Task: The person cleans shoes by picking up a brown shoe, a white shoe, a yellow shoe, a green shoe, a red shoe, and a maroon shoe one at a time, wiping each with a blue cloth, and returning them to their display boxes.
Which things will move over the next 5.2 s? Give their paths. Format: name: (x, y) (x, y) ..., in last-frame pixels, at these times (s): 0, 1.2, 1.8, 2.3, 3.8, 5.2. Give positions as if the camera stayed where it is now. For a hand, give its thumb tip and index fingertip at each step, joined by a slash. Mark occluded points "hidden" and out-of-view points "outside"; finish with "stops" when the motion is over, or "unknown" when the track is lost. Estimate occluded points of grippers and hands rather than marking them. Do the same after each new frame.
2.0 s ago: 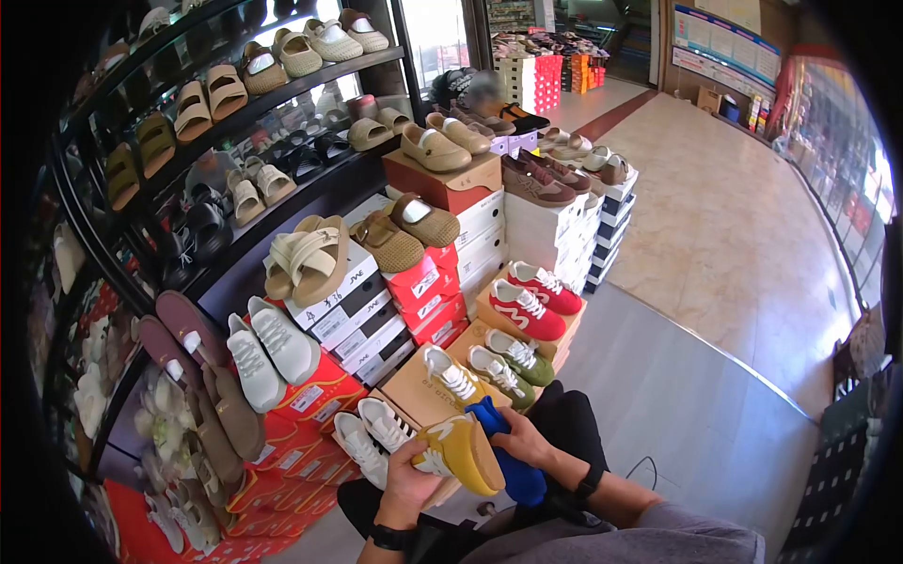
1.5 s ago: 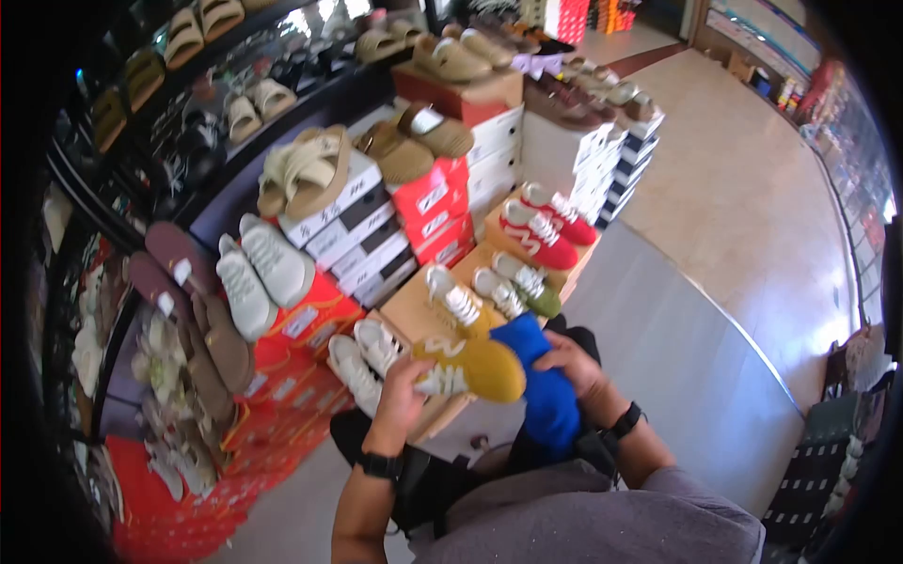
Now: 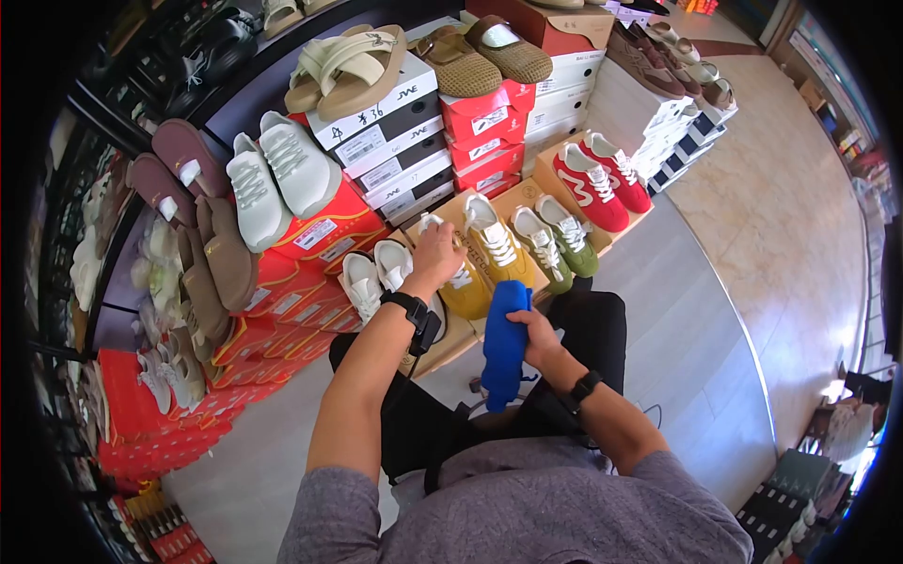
blue cloth: (505, 343) (552, 332) (522, 314) (509, 288) (546, 267) (495, 363)
yellow sneaker: (459, 279) (473, 264) stops
yellow sneaker: (499, 245) (511, 299) (502, 363) (504, 363) (489, 293) (440, 293)
left hand: (464, 247)/(452, 231) (489, 289)/(487, 280) (480, 346)/(480, 331) (490, 365)/(482, 357) (436, 306)/(456, 296) (403, 307)/(428, 287)
right hand: (511, 314)/(506, 303) (559, 301)/(543, 299) (516, 334)/(504, 316) (518, 318)/(515, 277) (554, 298)/(557, 263) (493, 323)/(486, 296)

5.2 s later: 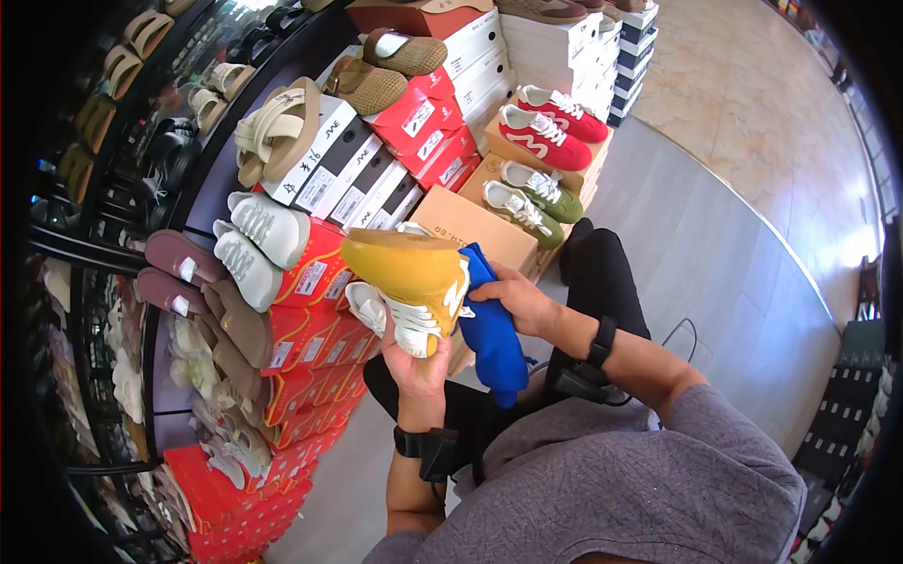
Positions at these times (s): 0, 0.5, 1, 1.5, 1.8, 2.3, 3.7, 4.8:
blue cloth: (492, 331) (513, 285) (549, 317) (554, 303) (533, 303) (524, 291) (591, 232) (610, 185)
yellow sneaker: (412, 285) (472, 336) (465, 290) (470, 240) (480, 236) (477, 236) (466, 227) (466, 227)
left hand: (385, 308)/(399, 283) (412, 318)/(434, 291) (405, 279)/(421, 260) (447, 217)/(448, 218) (472, 209)/(472, 213) (466, 211)/(453, 203) (394, 351)/(388, 350) (495, 260)/(486, 257)
right hand: (474, 294)/(463, 274) (499, 263)/(489, 234) (532, 298)/(510, 262) (553, 275)/(546, 254) (534, 269)/(533, 258) (524, 259)/(523, 249) (585, 198)/(569, 211) (592, 159)/(582, 171)

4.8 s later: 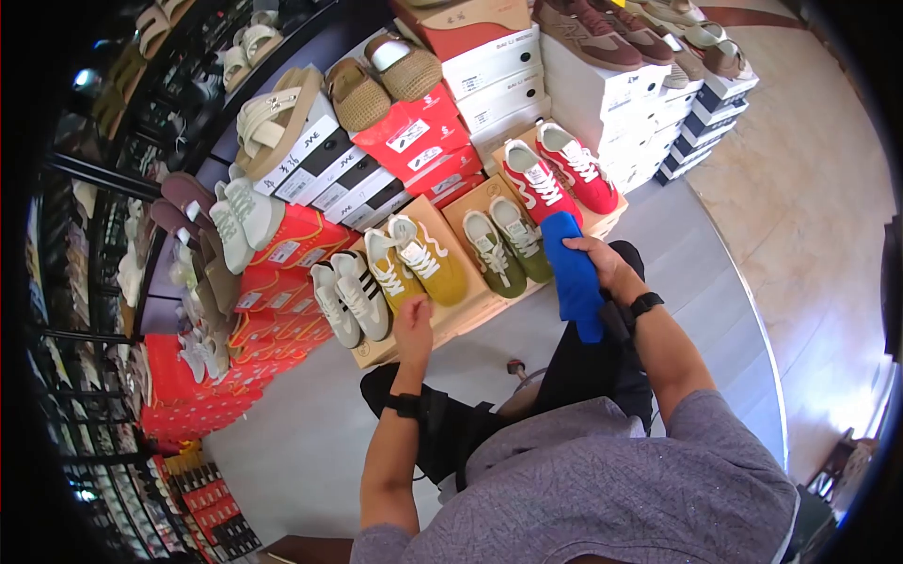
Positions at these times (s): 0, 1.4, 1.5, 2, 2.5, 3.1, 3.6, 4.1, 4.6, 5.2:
blue cloth: (573, 275) (526, 311) (526, 310) (546, 292) (484, 262) (542, 309) (471, 286) (458, 247) (470, 350) (497, 388)
green sneaker: (492, 254) (492, 252) (491, 252) (479, 243) (513, 357) (468, 319) (459, 290) (461, 303) (418, 268) (432, 270)
left hand: (422, 305)/(417, 297) (500, 250)/(489, 238) (497, 249)/(486, 240) (473, 254)/(461, 246) (476, 342)/(470, 334) (426, 312)/(420, 314) (426, 308)/(426, 311) (422, 310)/(426, 304) (370, 295)/(385, 280) (384, 298)/(396, 277)
right hand: (564, 242)/(554, 246) (525, 284)/(522, 283) (523, 282)/(520, 282) (538, 272)/(539, 261) (488, 280)/(474, 246) (537, 324)/(525, 281) (478, 300)/(449, 271) (483, 273)/(454, 239) (485, 361)/(454, 349) (472, 351)/(462, 356)

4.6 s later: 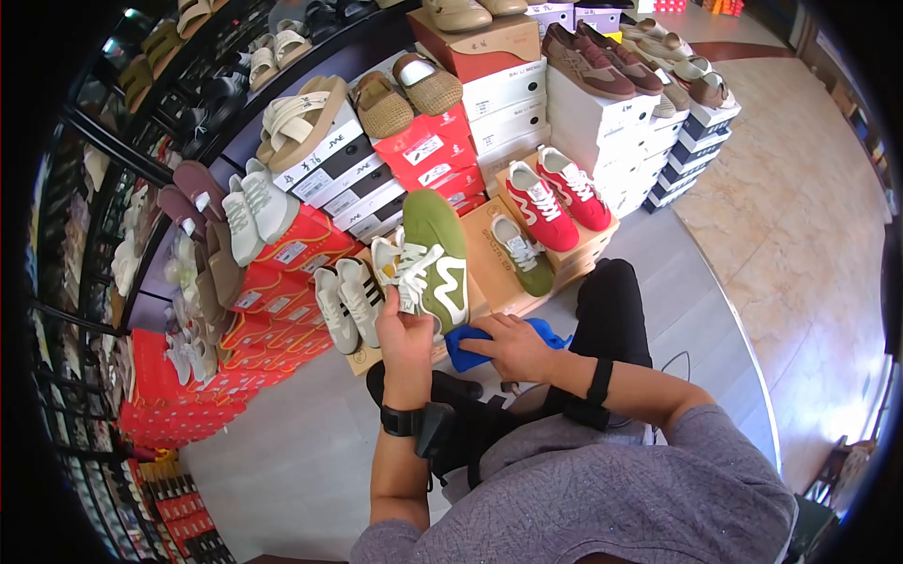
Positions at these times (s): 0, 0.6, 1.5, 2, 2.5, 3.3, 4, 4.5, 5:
blue cloth: (480, 343) (505, 381) (538, 335) (592, 337) (571, 339) (518, 319) (537, 312) (544, 326) (557, 347)
green sneaker: (435, 262) (448, 264) (470, 315) (507, 304) (514, 274) (488, 267) (480, 252) stops
green sneaker: (522, 255) (522, 255) (522, 255) (522, 255) (522, 255) (522, 255) (515, 238) (517, 241) (492, 265)
left hand: (386, 285)/(401, 273) (400, 289)/(412, 271) (421, 300)/(425, 299) (465, 275)/(462, 274) (500, 241)/(494, 236) (490, 245)/(487, 244) (522, 249)/(514, 241) (523, 250)/(509, 243) (499, 293)/(489, 283)
right hand: (494, 355)/(465, 340) (483, 343)/(470, 351) (517, 309)/(506, 292) (596, 313)/(569, 290) (576, 304)/(554, 303) (515, 294)/(513, 290) (541, 286)/(536, 285) (546, 305)/(538, 301) (559, 341)/(549, 312)

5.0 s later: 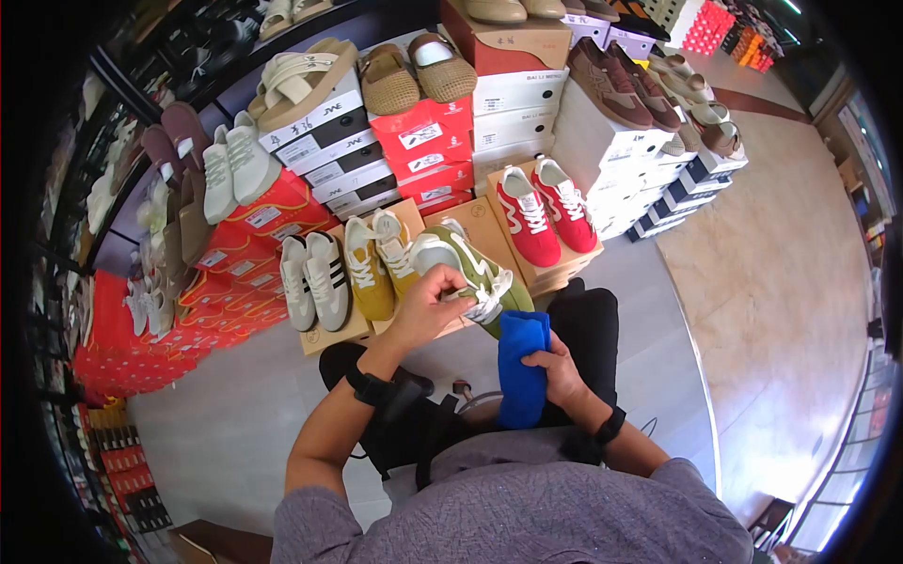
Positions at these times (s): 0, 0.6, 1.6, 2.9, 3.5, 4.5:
blue cloth: (522, 367) (504, 372) (500, 341) (484, 279) (462, 378) (556, 367)
green sneaker: (473, 275) (441, 319) (413, 311) (452, 261) (452, 257) (486, 318)
left hand: (473, 303)/(464, 290) (420, 317)/(422, 312) (410, 317)/(408, 315) (403, 294)/(416, 278) (399, 296)/(418, 271) (431, 302)/(442, 291)
right hand: (525, 361)/(519, 329) (506, 368)/(499, 336) (500, 344)/(493, 313) (490, 301)/(492, 267) (458, 319)/(447, 308) (551, 334)/(531, 302)

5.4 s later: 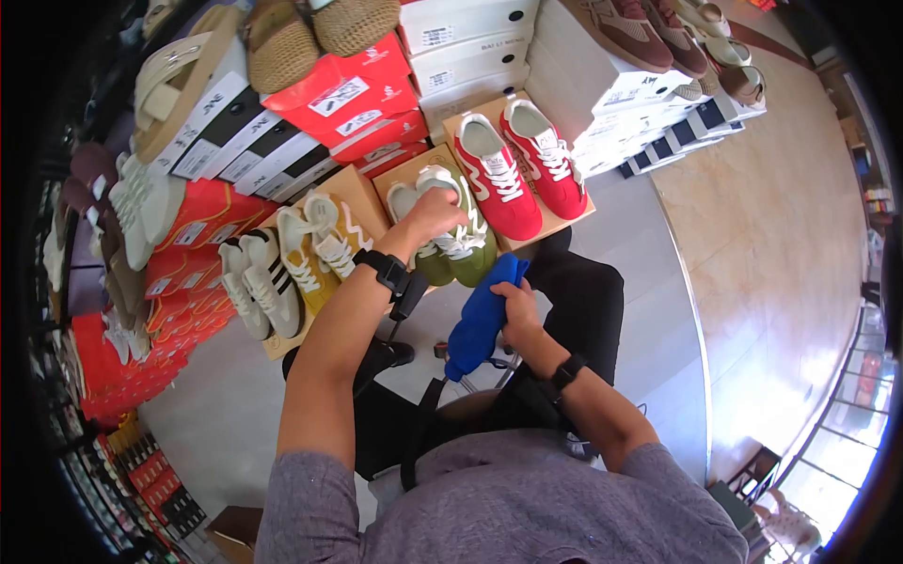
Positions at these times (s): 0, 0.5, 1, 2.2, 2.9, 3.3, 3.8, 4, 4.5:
blue cloth: (483, 319) (481, 294) (512, 311) (573, 281) (601, 383) (589, 298) (582, 317) (608, 336) (635, 300)
red sneaker: (497, 178) (497, 178) (497, 178) (502, 195) (601, 345) (601, 352) (596, 362) (579, 350) (559, 300)
left hand: (465, 221)/(455, 218) (465, 205)/(458, 191) (455, 175)/(446, 159) (519, 188)/(498, 179) (595, 353)/(586, 336) (588, 362)/(591, 347) (592, 362)/(591, 352) (574, 349)/(566, 350) (538, 310)/(553, 316)
right hand: (494, 287)/(499, 275) (487, 268)/(494, 257) (507, 274)/(502, 269) (577, 244)/(561, 245) (591, 364)/(577, 337) (595, 313)/(580, 298) (579, 326)/(558, 297) (606, 346)/(584, 316) (635, 298)/(641, 258)

